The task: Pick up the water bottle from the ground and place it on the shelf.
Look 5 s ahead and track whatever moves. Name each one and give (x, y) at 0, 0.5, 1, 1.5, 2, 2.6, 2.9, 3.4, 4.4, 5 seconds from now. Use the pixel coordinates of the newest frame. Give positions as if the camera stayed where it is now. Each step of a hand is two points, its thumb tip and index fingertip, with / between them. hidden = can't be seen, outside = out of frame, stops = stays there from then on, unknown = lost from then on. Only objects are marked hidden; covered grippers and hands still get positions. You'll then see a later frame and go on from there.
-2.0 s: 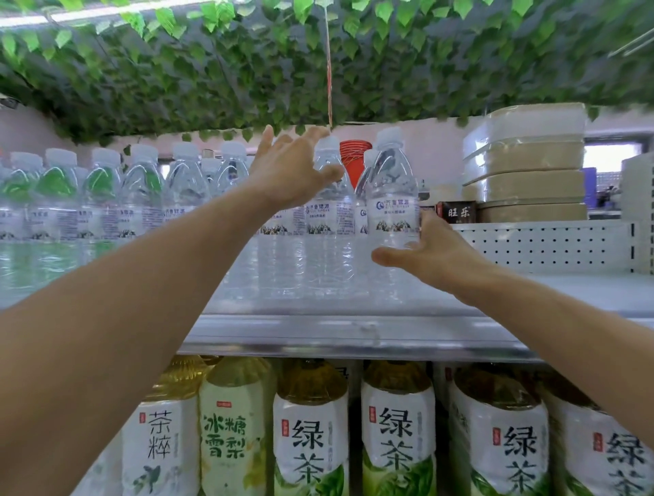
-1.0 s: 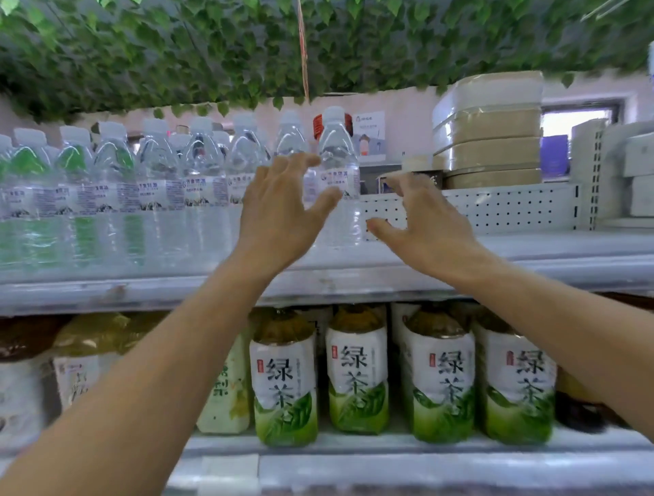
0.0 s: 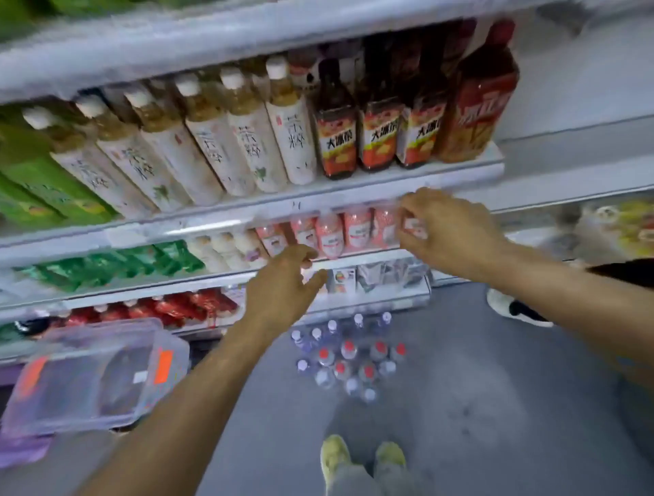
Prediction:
clear water bottle with white cap: (369, 393) (369, 393) (369, 393) (372, 394) (381, 365) (422, 225) outside hidden hidden hidden
clear water bottle with white cap: (353, 386) (353, 386) (353, 386) (357, 393) (352, 369) (297, 251) (190, 161) outside outside outside
left hand: (325, 270)/(318, 255) (347, 386)/(343, 382) (356, 396)/(354, 375) (356, 396)/(353, 383) (352, 373)/(352, 356) (312, 179)/(286, 142) unknown
right hand: (395, 227)/(396, 213) (401, 378)/(402, 373) (374, 403)/(372, 381) (375, 395)/(375, 384) (385, 361)/(387, 349) (407, 112)/(442, 107) unknown

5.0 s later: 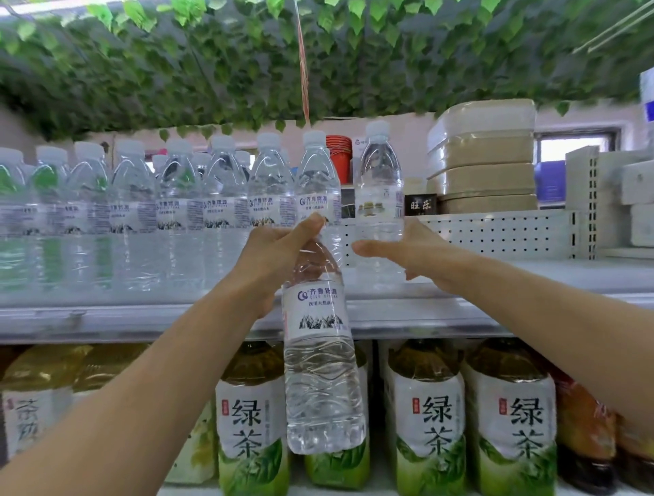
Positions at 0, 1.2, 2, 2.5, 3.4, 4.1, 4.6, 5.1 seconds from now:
clear water bottle with white cap: (379, 205) (385, 205) (361, 211) (362, 211) (354, 201) hidden hidden hidden
clear water bottle with white cap: (320, 337) (316, 341) (316, 343) (318, 344) (387, 191) (368, 209) (365, 208) (381, 207)
left hand: (323, 215)/(326, 248) (327, 220)/(327, 252) (326, 221)/(326, 254) (327, 220)/(327, 255) (331, 158)/(308, 111) (342, 183)/(311, 122) (340, 185)/(311, 126) (388, 271)/(364, 218)
right hand: (342, 246)/(375, 230) (357, 249)/(394, 221) (344, 247)/(366, 232) (352, 238)/(372, 221) (356, 207)/(388, 184) (351, 240)/(388, 214) (348, 241)/(377, 217) (418, 270)/(420, 223)

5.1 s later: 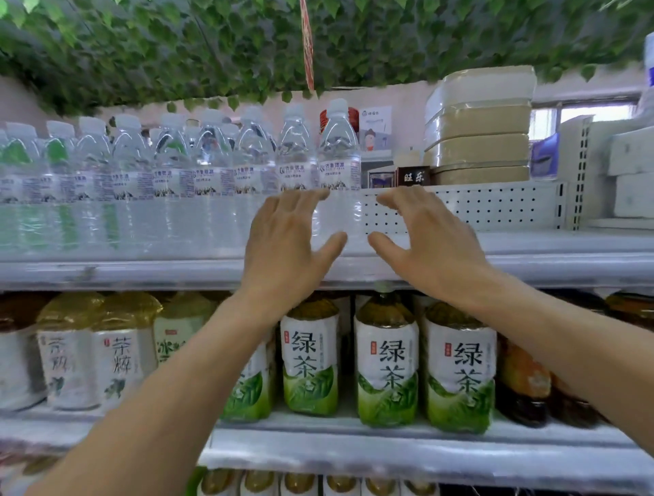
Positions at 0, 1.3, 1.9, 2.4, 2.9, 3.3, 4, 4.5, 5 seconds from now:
clear water bottle with white cap: hidden outside outside outside outside outside outside outside (496, 174)
clear water bottle with white cap: hidden outside outside outside outside outside outside outside (364, 311)
left hand: (344, 230)/(326, 184) outside outside outside outside outside outside (414, 378)/(390, 338) (354, 167)/(347, 162)
right hand: (369, 229)/(376, 188) outside outside outside outside outside outside (632, 380)/(619, 344) (541, 35)/(530, 38)

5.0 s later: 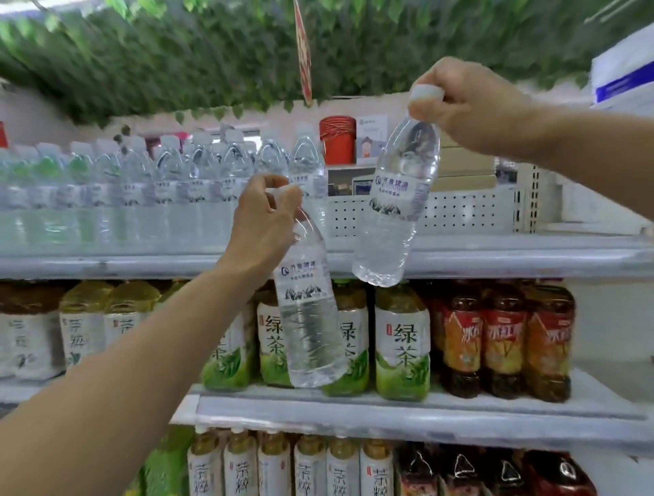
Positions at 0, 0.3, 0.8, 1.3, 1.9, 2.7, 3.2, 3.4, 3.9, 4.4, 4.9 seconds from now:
clear water bottle with white cap: (400, 190) (383, 162) (356, 183) (351, 183) (343, 188) (328, 179) (328, 179) (328, 179) (328, 179) hidden hidden
clear water bottle with white cap: (306, 291) (299, 265) (303, 259) (304, 262) (305, 261) (319, 231) (351, 162) (350, 178) (345, 185) (339, 185) (338, 188)
left hand: (294, 185)/(291, 181) (290, 173)/(285, 168) (297, 179)/(299, 183) (293, 180)/(296, 184) (295, 180)/(296, 184) (303, 144)/(303, 149) (309, 143)/(299, 119) (322, 160)/(295, 123) (324, 167)/(296, 121) (323, 167)/(295, 122) (338, 230)/(326, 202)
right hand: (414, 97)/(412, 96) (383, 84)/(385, 85) (350, 124)/(345, 126) (325, 212)/(350, 206) (330, 208)/(348, 201) (289, 225)/(311, 209) (329, 173)/(363, 151) (332, 183)/(364, 168) (333, 215)/(363, 196) (327, 215)/(355, 197) (361, 228)/(366, 205)

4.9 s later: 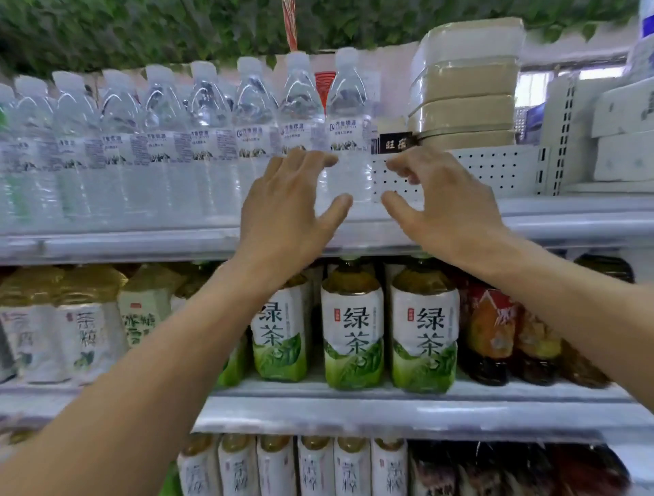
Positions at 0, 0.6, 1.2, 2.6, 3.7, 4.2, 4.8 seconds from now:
red-capped Nongfu Spring water bottle: hidden outside outside outside (587, 350) (480, 96) (416, 129)
red-capped Nongfu Spring water bottle: hidden outside outside outside (390, 433) (382, 247) (371, 249)
left hand: (350, 191)/(332, 153) outside/(387, 475) outside outside (412, 237)/(419, 288) (380, 116)/(390, 147) (373, 138)/(377, 162)
right hand: (382, 188)/(386, 156) outside/(452, 467) outside outside (606, 177)/(581, 195) outside (397, 57)/(404, 65)

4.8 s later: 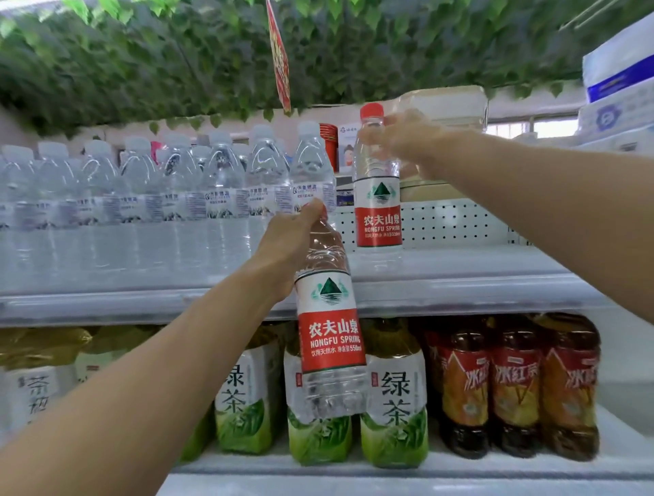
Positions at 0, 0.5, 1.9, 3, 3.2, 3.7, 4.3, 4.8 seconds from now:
red-capped Nongfu Spring water bottle: (377, 191) (368, 196) (342, 141) (342, 141) (342, 141) hidden hidden hidden
red-capped Nongfu Spring water bottle: (329, 312) (332, 314) (341, 287) (363, 195) (361, 194) (356, 197) (356, 196) (359, 212)
left hand: (328, 205)/(333, 226) (325, 206)/(332, 228) (312, 173)/(332, 201) (331, 190)/(298, 128) (329, 191)/(299, 133) (336, 193)/(307, 124) (324, 204)/(306, 133) (317, 238)/(302, 180)
right hand: (352, 132)/(361, 137) (356, 248)/(364, 231) (311, 283)/(326, 277) (344, 247)/(369, 220) (342, 246)/(365, 220) (336, 248)/(360, 220) (343, 257)/(346, 234) (353, 228)/(371, 200)

